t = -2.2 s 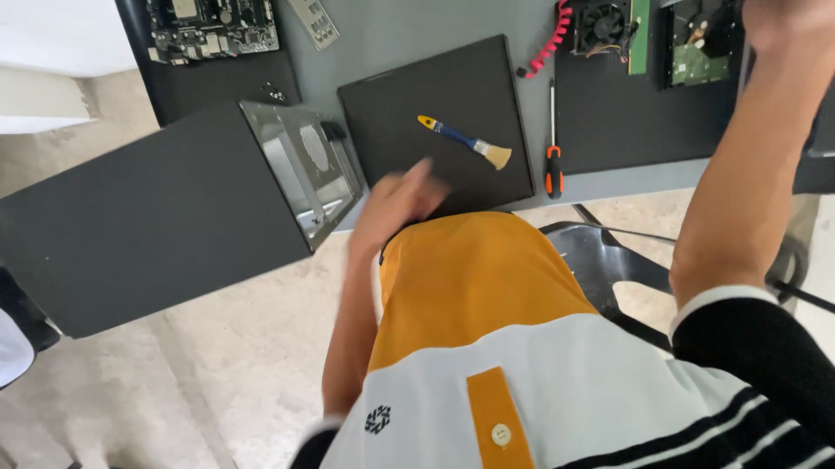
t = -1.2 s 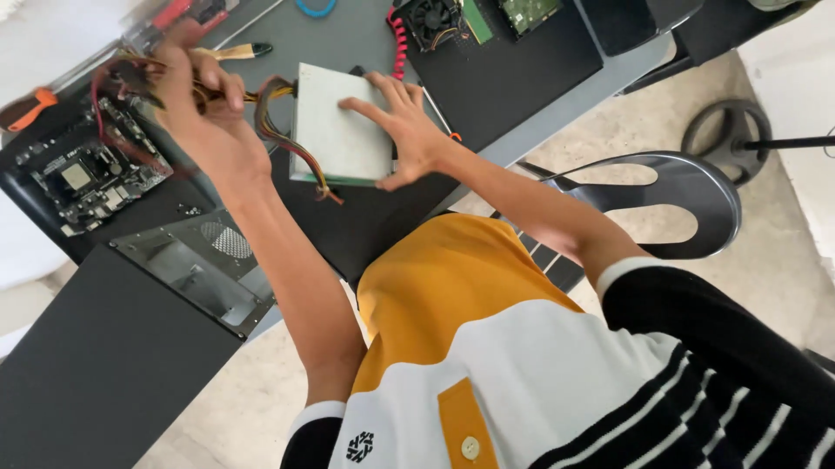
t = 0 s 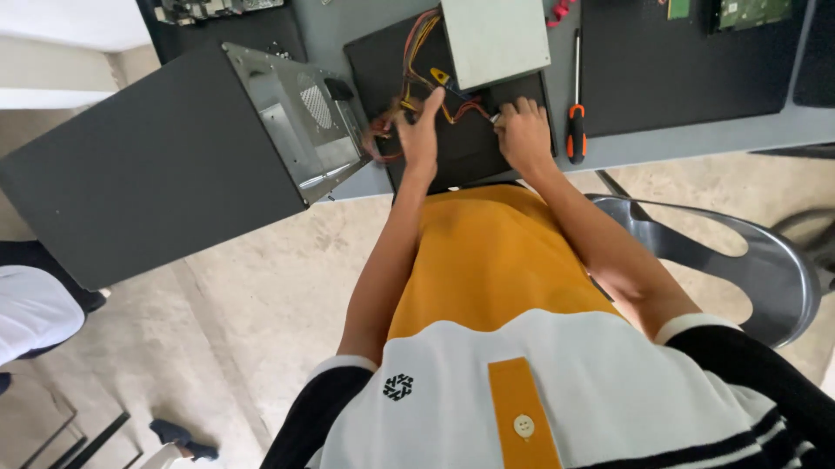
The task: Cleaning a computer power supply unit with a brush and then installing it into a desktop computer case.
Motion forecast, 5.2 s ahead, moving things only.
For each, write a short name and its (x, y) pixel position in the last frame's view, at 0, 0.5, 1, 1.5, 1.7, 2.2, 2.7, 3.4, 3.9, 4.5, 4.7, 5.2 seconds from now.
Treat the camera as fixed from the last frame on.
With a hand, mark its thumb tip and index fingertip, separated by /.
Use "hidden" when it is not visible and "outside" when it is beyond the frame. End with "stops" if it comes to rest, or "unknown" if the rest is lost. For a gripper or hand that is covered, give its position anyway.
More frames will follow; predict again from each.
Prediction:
blue and yellow handled brush: (470, 100) (492, 195) (454, 123) (429, 69) (452, 27) (461, 41) (457, 47) (467, 110) (578, 148) (580, 273) (539, 242) (562, 256)
multicoloured power supply cable bundle: (417, 98) (431, 106) (437, 118) (445, 107) (440, 93) (439, 99) (432, 92) (429, 66) (426, 63) (419, 61) (413, 53) (421, 52)
left hand: (436, 90)/(393, 91) (432, 89)/(455, 96) (453, 107)/(476, 93) (454, 100)/(437, 52) (453, 95)/(428, 44) (445, 101)/(427, 40) (435, 98)/(412, 77) (401, 54)/(417, 32) (380, 49)/(398, 38) (424, 48)/(446, 36) (427, 42)/(465, 26) (439, 24)/(468, 35)
right hand: (501, 126)/(504, 115) (554, 203)/(552, 188) (515, 81)/(509, 63) (436, 51)/(447, 46) (446, 20)/(447, 22) (438, 36)/(446, 41) (437, 54)/(445, 52) (430, 97)/(427, 80) (533, 46)/(518, 6) (532, 81)/(496, 55) (501, 77)/(477, 95) (516, 68)/(495, 89)

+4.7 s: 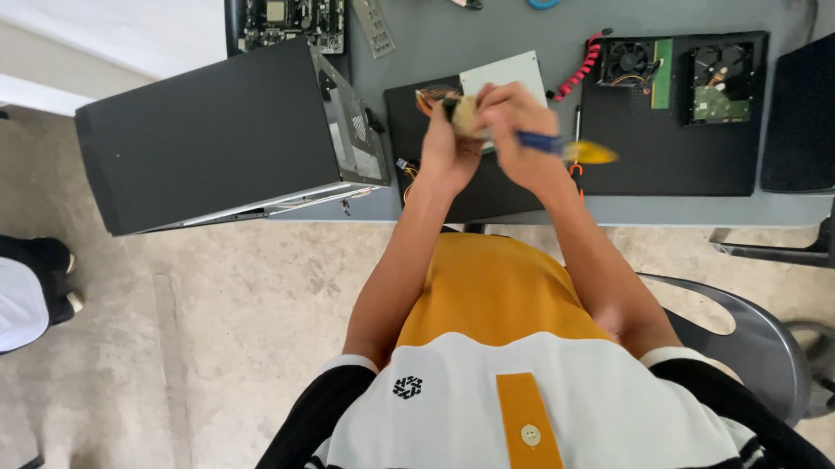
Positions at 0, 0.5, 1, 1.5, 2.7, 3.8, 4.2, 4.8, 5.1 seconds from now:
blue and yellow handled brush: (532, 138) (549, 145) (538, 140) (508, 152) (505, 163) (515, 93) (497, 106) (507, 80) (482, 88)
multicoloured power supply cable bundle: (436, 102) (442, 102) (447, 105) (448, 107) (437, 106) (447, 134) (457, 134) (448, 119) (452, 127)
left hand: (448, 95)/(481, 87) (460, 81)/(482, 95) (467, 82)/(488, 78) (472, 86)/(488, 78) (466, 92)/(475, 102) (445, 112)/(434, 96) (444, 92)/(458, 98) (439, 83)/(453, 94) (436, 80)/(450, 93)
right hand: (508, 104)/(487, 122) (520, 100)/(501, 120) (506, 104)/(506, 119) (490, 116)/(489, 128) (473, 137)/(479, 150) (499, 83)/(498, 80) (482, 94)/(483, 94) (482, 76)/(481, 81) (472, 82)/(474, 88)

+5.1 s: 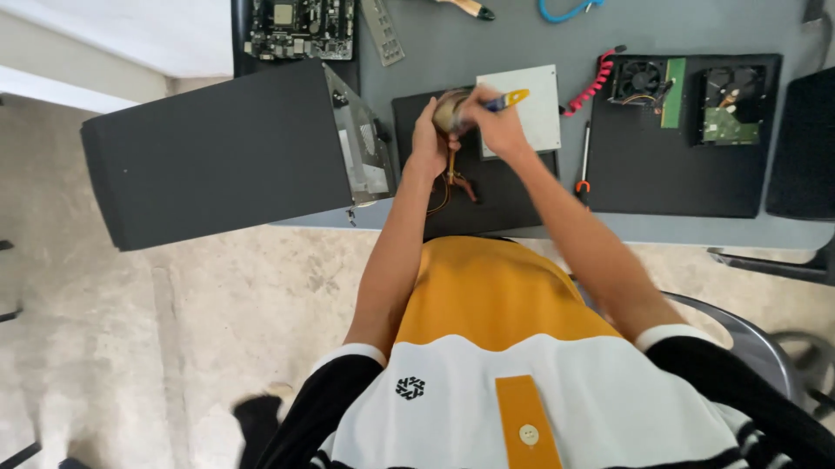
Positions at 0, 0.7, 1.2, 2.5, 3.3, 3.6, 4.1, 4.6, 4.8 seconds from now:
blue and yellow handled brush: (483, 108) (486, 100) (489, 97) (504, 95) (484, 104) (482, 105) (468, 113) (493, 114) (499, 102)
left hand: (436, 97)/(450, 110) (429, 88)/(448, 89) (425, 95)/(448, 87) (422, 90)/(448, 83) (420, 88)/(446, 85) (419, 88)/(446, 85) (424, 84)/(453, 85) (424, 88)/(448, 87) (420, 89)/(447, 89)
right hand: (472, 101)/(474, 108) (465, 91)/(468, 93) (471, 95)/(472, 93) (478, 85)/(479, 92) (467, 91)/(472, 100) (462, 93)/(470, 106) (456, 98)/(457, 104) (477, 100)/(477, 101) (479, 96)/(479, 98)

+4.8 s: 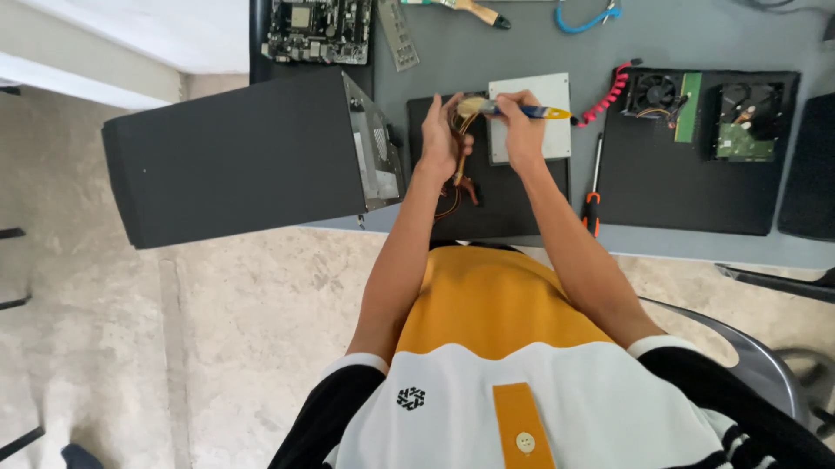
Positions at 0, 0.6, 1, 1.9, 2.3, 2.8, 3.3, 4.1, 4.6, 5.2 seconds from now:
blue and yellow handled brush: (515, 109) (499, 113) (507, 94) (518, 84) (511, 85) (559, 138) (531, 279) (487, 329) (493, 267) (551, 105)
multicoloured power supply cable bundle: (459, 138) (456, 147) (457, 138) (463, 133) (461, 141) (449, 141) (456, 137) (441, 131) (431, 118) (440, 90)
left hand: (436, 93)/(463, 94) (433, 90)/(460, 92) (433, 86)/(458, 87) (443, 96)/(476, 101) (439, 90)/(478, 100) (436, 114)/(461, 121) (456, 147)/(471, 130) (451, 140)/(465, 121) (442, 109)/(458, 113) (445, 73)/(459, 86)
right hand: (495, 103)/(495, 104) (477, 100)/(483, 101) (484, 90)/(489, 93) (490, 86)/(499, 93) (482, 93)/(494, 96) (541, 137)/(534, 139) (511, 267)/(517, 284) (473, 333)/(487, 344) (471, 272)/(482, 279) (532, 78)/(510, 94)

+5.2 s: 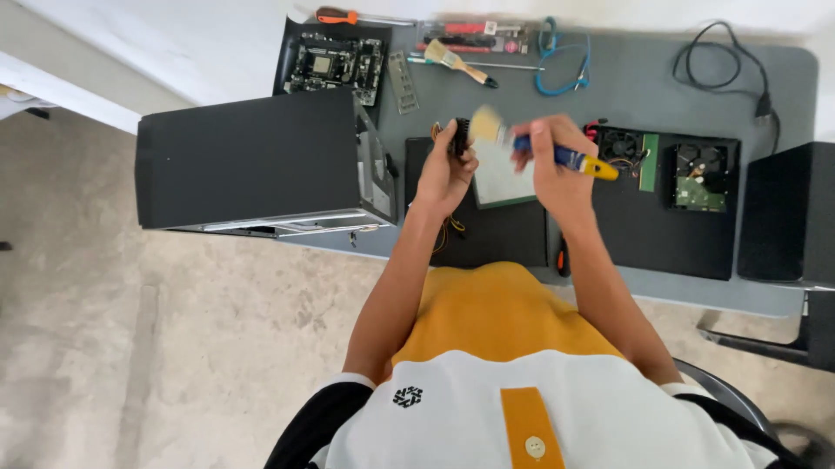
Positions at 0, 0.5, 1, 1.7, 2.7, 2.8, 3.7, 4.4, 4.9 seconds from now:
blue and yellow handled brush: (545, 149) (529, 180) (538, 190) (565, 178) (537, 193) (546, 190) (550, 184) (561, 179) (557, 173)
multicoloured power supply cable bundle: (451, 138) (457, 148) (457, 145) (465, 146) (457, 142) (459, 140) (453, 138) (455, 149) (453, 158)
left hand: (457, 124)/(468, 136) (457, 122)/(472, 137) (464, 123)/(475, 136) (489, 118)/(516, 114) (473, 119)/(515, 115) (466, 121)/(513, 117) (464, 117)/(507, 110) (493, 145)/(507, 143) (493, 164)/(513, 144)
right hand: (530, 127)/(512, 140) (506, 175)/(509, 154) (523, 169)/(523, 153) (540, 154)/(533, 151) (525, 160)/(509, 166) (523, 161)/(504, 172) (516, 157)/(504, 166) (538, 150)/(524, 155) (532, 153)/(518, 157)

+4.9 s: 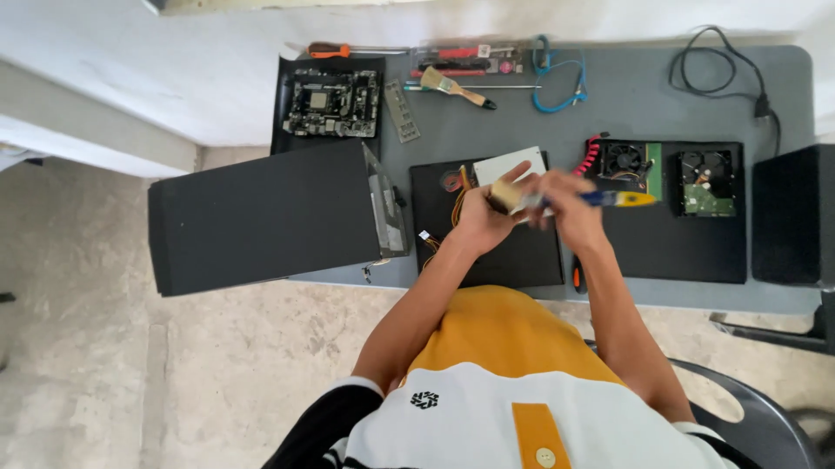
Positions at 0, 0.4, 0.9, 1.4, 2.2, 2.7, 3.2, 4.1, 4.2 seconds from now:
blue and yellow handled brush: (574, 199) (583, 203) (590, 200) (568, 208) (586, 190) (536, 203) (550, 199) (545, 200) (571, 188)
multicoloured power supply cable bundle: (465, 188) (463, 193) (466, 177) (474, 164) (469, 160) stops
left hand: (506, 190)/(525, 169) (502, 191)/(517, 164) (491, 166)/(517, 149) (491, 148)/(522, 132) (480, 132)/(496, 151) (476, 127)/(489, 163) (475, 121)/(491, 159) (488, 126)/(498, 166) (483, 131)/(492, 166)
right hand: (548, 181)/(533, 185) (549, 195)/(534, 203) (555, 185)/(539, 193) (541, 187)/(528, 185) (552, 168)/(548, 155) (512, 179)/(508, 183) (528, 172)/(527, 182) (501, 189)/(514, 207) (536, 162)/(534, 179)

